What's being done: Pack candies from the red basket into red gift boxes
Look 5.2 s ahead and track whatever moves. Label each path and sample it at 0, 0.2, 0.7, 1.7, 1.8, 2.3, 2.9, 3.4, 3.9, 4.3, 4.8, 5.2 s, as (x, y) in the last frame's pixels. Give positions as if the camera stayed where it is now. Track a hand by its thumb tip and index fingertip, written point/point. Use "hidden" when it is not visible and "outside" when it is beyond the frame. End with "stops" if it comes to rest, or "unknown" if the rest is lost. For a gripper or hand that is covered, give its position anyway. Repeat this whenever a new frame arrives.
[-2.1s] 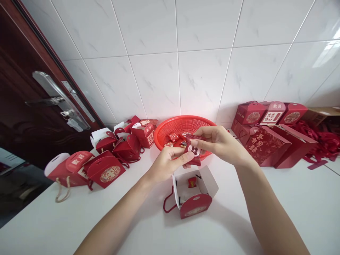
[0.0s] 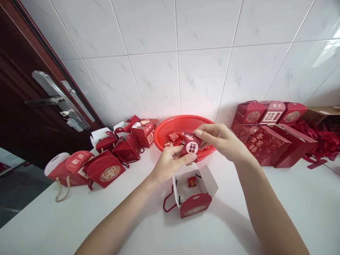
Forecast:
dark red candy packet with round white emblem: (191, 147) (192, 146) (191, 146) (191, 146) (191, 147) (190, 147) (189, 145) (189, 145) (188, 149) (209, 136) (193, 183) (195, 202)
left hand: (198, 154)/(193, 160) (198, 154)/(199, 149) (190, 146)/(192, 146) (189, 145)/(189, 144) (190, 145)/(190, 146) (190, 144)/(183, 156) (187, 142)/(186, 149) (187, 143)/(187, 149) (188, 145)/(185, 153) (189, 166)/(189, 158) (179, 186)/(185, 171) (173, 197)/(182, 182)
right hand: (193, 131)/(196, 142) (194, 133)/(197, 139) (194, 136)/(196, 141) (193, 138)/(197, 142) (193, 138)/(197, 143) (192, 138)/(195, 143) (187, 146)/(194, 151) (186, 146)/(198, 151) (186, 145)/(192, 149) (208, 129)/(210, 133) (192, 172)/(192, 176) (196, 179)/(186, 172)

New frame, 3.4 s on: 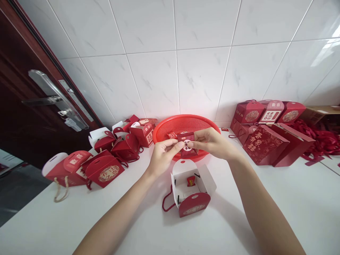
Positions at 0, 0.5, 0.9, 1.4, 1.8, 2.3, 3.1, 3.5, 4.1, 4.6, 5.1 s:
dark red candy packet with round white emblem: (188, 145) (186, 149) (207, 136) (191, 182) (193, 201) (193, 201) (193, 201) (193, 201) hidden hidden hidden
red gift box with gold emblem and cord handles: (192, 192) (192, 192) (192, 192) (194, 193) (190, 196) (187, 183) (204, 202) (196, 208) (192, 204) (192, 199) (191, 200)
left hand: (186, 142)/(186, 148) (186, 145)/(183, 152) (188, 165)/(188, 158) (178, 186)/(184, 171) (172, 197)/(181, 181) (168, 177)/(186, 167) (195, 184)/(195, 173) (195, 188)/(193, 169) (191, 199)/(198, 177) (190, 196)/(196, 174) (186, 186)/(196, 167)
right hand: (184, 146)/(196, 151) (184, 144)/(190, 148) (207, 129)/(209, 133) (191, 171)/(190, 176) (194, 179)/(185, 172) (207, 176)/(199, 173) (217, 191)/(218, 177) (209, 197)/(213, 185) (195, 219)/(198, 191) (202, 206)/(206, 201) (203, 199)/(199, 192)

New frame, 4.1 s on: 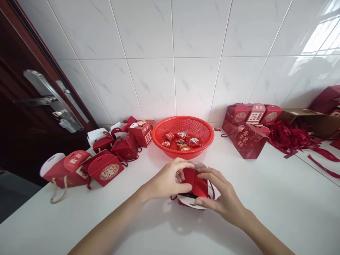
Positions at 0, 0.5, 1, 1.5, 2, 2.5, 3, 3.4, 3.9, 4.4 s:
red gift box with gold emblem and cord handles: (193, 188) (192, 185) (192, 187) (192, 185) (192, 187) (191, 185) (191, 185) (192, 186) (191, 179) (190, 181)
left hand: (191, 187)/(196, 168) (190, 186)/(194, 167) (186, 177)/(194, 160) (185, 178)/(193, 162) (185, 178)/(193, 164) (185, 177)/(193, 164) (187, 173)/(194, 163) (191, 183)/(192, 172) (188, 172)/(190, 166) (189, 172)/(188, 165)
right hand: (196, 201)/(197, 179) (201, 191)/(204, 188) (202, 186)/(197, 181) (201, 186)/(198, 184) (201, 187)/(199, 184) (201, 187)/(198, 184) (201, 188)/(197, 183) (203, 181)/(203, 176) (203, 176)/(199, 175) (214, 164)/(214, 159)

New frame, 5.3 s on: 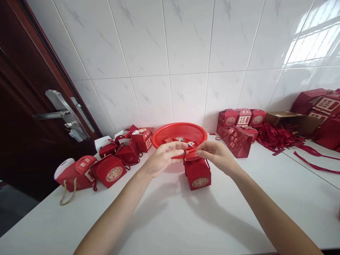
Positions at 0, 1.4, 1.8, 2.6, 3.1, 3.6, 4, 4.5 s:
red gift box with gold emblem and cord handles: (198, 173) (206, 174) (252, 163) (264, 153) (272, 146) hidden hidden hidden
red gift box with gold emblem and cord handles: (110, 171) (110, 171) (110, 171) (110, 171) (110, 171) (112, 173) (116, 173) (133, 180)
left hand: (186, 150)/(189, 147) (202, 169)/(198, 156) (192, 170)/(191, 176) (193, 173)/(192, 178) (190, 171)/(190, 174) (109, 152)/(112, 148) (124, 160)/(123, 165) (139, 162)/(135, 155)
right hand: (196, 152)/(197, 154) (210, 151)/(212, 150) (261, 137)/(263, 136) unknown

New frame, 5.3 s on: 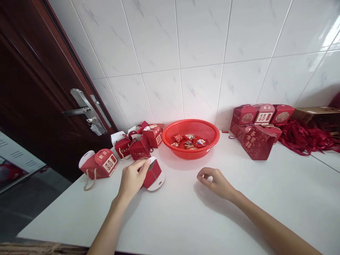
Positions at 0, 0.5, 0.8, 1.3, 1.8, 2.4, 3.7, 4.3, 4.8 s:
red gift box with gold emblem and cord handles: (151, 174) (187, 184) (190, 189) (185, 195) (174, 196) (181, 191) (193, 174) stops
left hand: (149, 161)/(151, 167) (188, 155)/(189, 152) (188, 162)/(191, 168) (194, 170)/(195, 174) (168, 181)/(181, 171) (167, 189)/(178, 167) (185, 177)/(181, 152) (183, 174)/(181, 153) (183, 174)/(181, 152)
right hand: (199, 177)/(199, 182) (195, 180)/(191, 171) (189, 190)/(186, 168) (199, 184)/(197, 177) (202, 196)/(198, 187) (197, 187)/(199, 186) (208, 182)/(202, 170) stops

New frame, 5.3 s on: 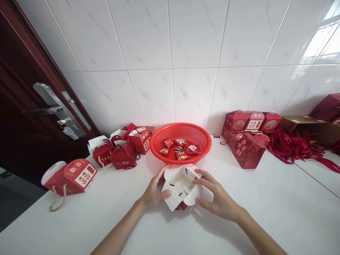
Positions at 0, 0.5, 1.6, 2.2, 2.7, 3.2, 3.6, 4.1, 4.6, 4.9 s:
red candy packet with gold and white pattern: (168, 143) (168, 143) (168, 143) (168, 143) (168, 142) (169, 144) (171, 147) (180, 140) (195, 136) (197, 132)
right hand: (198, 200)/(191, 185) (198, 203)/(191, 189) (194, 140)/(189, 140) (189, 143)/(187, 144) (186, 148)/(185, 148) (188, 143)/(187, 145) (188, 142)/(188, 144) (187, 139)/(188, 140) (191, 134)/(194, 137) (195, 132)/(196, 134)

